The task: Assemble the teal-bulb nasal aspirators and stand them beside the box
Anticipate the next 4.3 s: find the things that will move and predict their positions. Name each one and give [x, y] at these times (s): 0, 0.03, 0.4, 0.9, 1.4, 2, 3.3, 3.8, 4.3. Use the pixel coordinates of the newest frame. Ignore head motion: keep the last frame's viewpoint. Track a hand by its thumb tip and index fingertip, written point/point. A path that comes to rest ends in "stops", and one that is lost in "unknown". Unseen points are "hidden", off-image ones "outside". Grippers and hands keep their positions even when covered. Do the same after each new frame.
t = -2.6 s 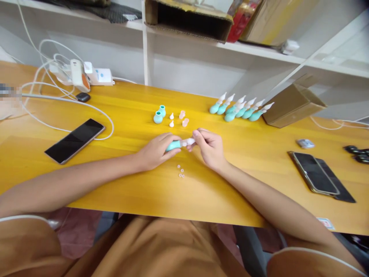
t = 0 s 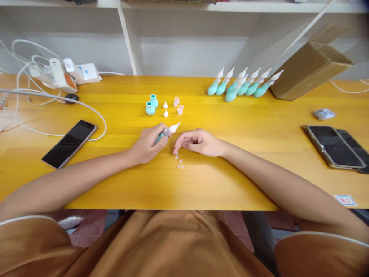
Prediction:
teal aspirator bulb: [160, 138] [160, 138] [160, 139] [162, 141] [167, 146] [161, 142] [166, 152] [166, 151] [165, 148]
white pointed nozzle tip: [174, 128] [174, 128] [176, 131] [178, 133] [184, 141] hidden hidden hidden hidden
clear plastic collar: [167, 132] [167, 132] [168, 135] [170, 136] [178, 142] [174, 140] [179, 154] [179, 154] [177, 151]
small clear ring: [175, 152] [175, 152] [178, 151] [179, 156] [180, 158] [180, 158] hidden hidden hidden
left hand: [168, 137]/[167, 139] [168, 137]/[167, 139] [168, 139]/[167, 141] [168, 141]/[167, 143] [172, 147]/[175, 145] [179, 148]/[174, 140] [181, 161]/[182, 157] [181, 162]/[180, 157] [180, 161]/[177, 154]
right hand: [180, 146]/[176, 148] [181, 146]/[177, 147] [182, 142]/[178, 146] [182, 148]/[178, 153] [184, 131]/[189, 145] [179, 141]/[175, 146] [177, 171]/[183, 165] [178, 169]/[181, 166] [185, 171]/[190, 169]

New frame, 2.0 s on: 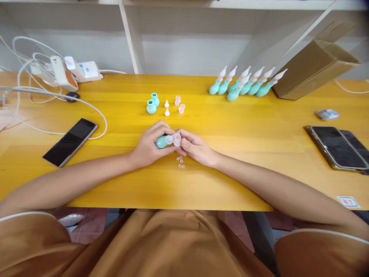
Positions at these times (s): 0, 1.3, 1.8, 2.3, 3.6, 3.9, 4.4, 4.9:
teal aspirator bulb: [162, 142] [167, 151] [167, 150] [165, 147] [164, 137] [158, 129] [156, 128] [158, 132]
white pointed nozzle tip: hidden hidden hidden hidden [183, 133] [185, 119] [175, 120] [167, 121]
clear plastic collar: [175, 139] [180, 154] [180, 153] [178, 150] [176, 134] [167, 122] [166, 120] [169, 125]
left hand: [180, 147]/[175, 139] [182, 161]/[182, 156] [182, 162]/[181, 156] [180, 161]/[178, 153] [173, 140]/[172, 134] [166, 130]/[163, 125] [164, 129]/[160, 124] [170, 133]/[162, 128]
right hand: [181, 140]/[176, 145] [178, 170]/[184, 165] [178, 168]/[182, 165] [186, 170]/[190, 168] [178, 139]/[177, 136] [183, 120]/[184, 119] [168, 121]/[168, 121] [156, 122]/[172, 134]

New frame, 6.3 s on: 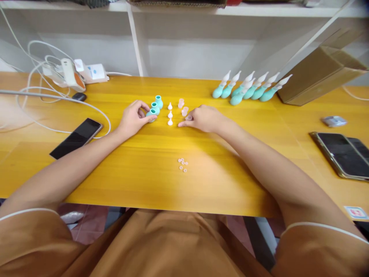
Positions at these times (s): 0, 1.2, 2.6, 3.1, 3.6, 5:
teal aspirator bulb: [236, 99] [236, 99] [236, 99] [236, 99] [234, 93] [172, 152]
white pointed nozzle tip: [250, 83] [250, 83] [250, 83] hidden hidden [192, 152]
clear plastic collar: [244, 91] [244, 91] [244, 91] [243, 87] [242, 84] [185, 152]
left hand: [156, 118]/[148, 113] [156, 120]/[149, 112] [144, 101]/[144, 105] [149, 106]/[147, 111] [147, 103]/[144, 107] [171, 156]/[173, 150]
right hand: [177, 126]/[192, 127] [183, 132]/[190, 119] [250, 67]/[259, 74] [245, 86]/[251, 89] [249, 71]/[249, 83] [178, 164]/[190, 157]

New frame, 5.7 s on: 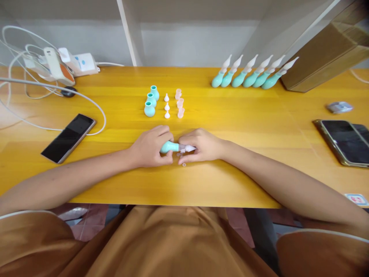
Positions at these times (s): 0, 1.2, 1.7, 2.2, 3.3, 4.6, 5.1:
teal aspirator bulb: [168, 147] [161, 146] [165, 152] [167, 160] [165, 145] [164, 143] [154, 132]
white pointed nozzle tip: [190, 148] [175, 144] hidden hidden [178, 144] [178, 142] [177, 119]
clear plastic collar: [182, 148] [173, 156] [177, 161] [176, 167] [176, 152] [177, 149] [166, 133]
left hand: [169, 150]/[169, 145] [182, 158]/[179, 143] [181, 158]/[182, 146] [179, 166]/[179, 157] [178, 149]/[179, 143] [179, 147]/[177, 142] [167, 132]/[163, 128]
right hand: [178, 161]/[189, 153] [182, 154]/[180, 140] [174, 151]/[185, 153] [177, 167]/[180, 163] [187, 127]/[191, 147] [177, 146]/[177, 141] [176, 122]/[173, 121]

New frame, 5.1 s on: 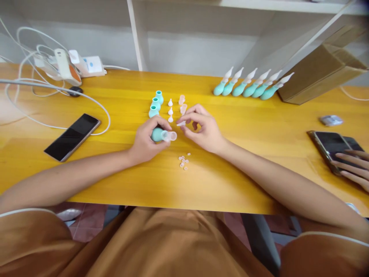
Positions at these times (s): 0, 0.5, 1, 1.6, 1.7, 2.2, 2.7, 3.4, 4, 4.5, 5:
teal aspirator bulb: [157, 135] [154, 133] [160, 131] [160, 128] [156, 114] [153, 125] [149, 124] stops
white pointed nozzle tip: [181, 124] [171, 124] stops
clear plastic collar: [170, 136] [166, 131] [174, 129] [202, 119] [199, 113] [190, 120] [183, 125] stops
left hand: [171, 136]/[167, 132] [171, 131]/[164, 129] [177, 135]/[166, 127] [176, 134]/[163, 130] [168, 122]/[160, 114] [157, 131]/[153, 124] [154, 125]/[153, 118] [155, 123]/[154, 116] [157, 127]/[158, 128] [164, 150]/[157, 153] [164, 151]/[159, 154]
right hand: [180, 126]/[177, 125] [169, 128]/[169, 129] [175, 128]/[188, 133] [210, 90]/[203, 127] [195, 95]/[209, 122] [174, 125]/[187, 127] [196, 129]/[199, 132] [191, 116]/[187, 116] [193, 115]/[185, 110] unknown

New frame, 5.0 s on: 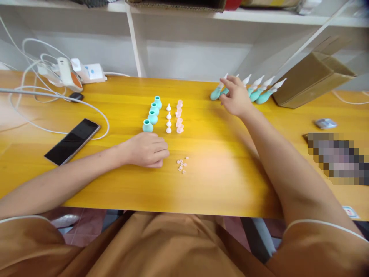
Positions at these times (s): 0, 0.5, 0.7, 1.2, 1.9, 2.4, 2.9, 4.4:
teal-bulb nasal aspirator: [217, 93] [178, 131] [168, 146] [176, 153] [177, 155] [177, 154] [172, 149] [167, 156]
white pointed nozzle tip: [224, 78] [187, 111] [182, 132] [189, 154] [191, 154] [191, 154] [191, 151] [181, 153]
left hand: [163, 155]/[158, 158] [174, 152]/[175, 133] [173, 153]/[179, 139] [169, 157]/[182, 152] [169, 158]/[182, 153] [169, 158]/[181, 153] [181, 158]/[177, 146] [180, 163]/[172, 155]
right hand: [223, 93]/[220, 82] [203, 123]/[187, 105] [193, 140]/[181, 125] [177, 161]/[182, 157] [179, 169]/[182, 158] [180, 168]/[180, 157] [189, 143]/[176, 146] [184, 159]/[176, 154]

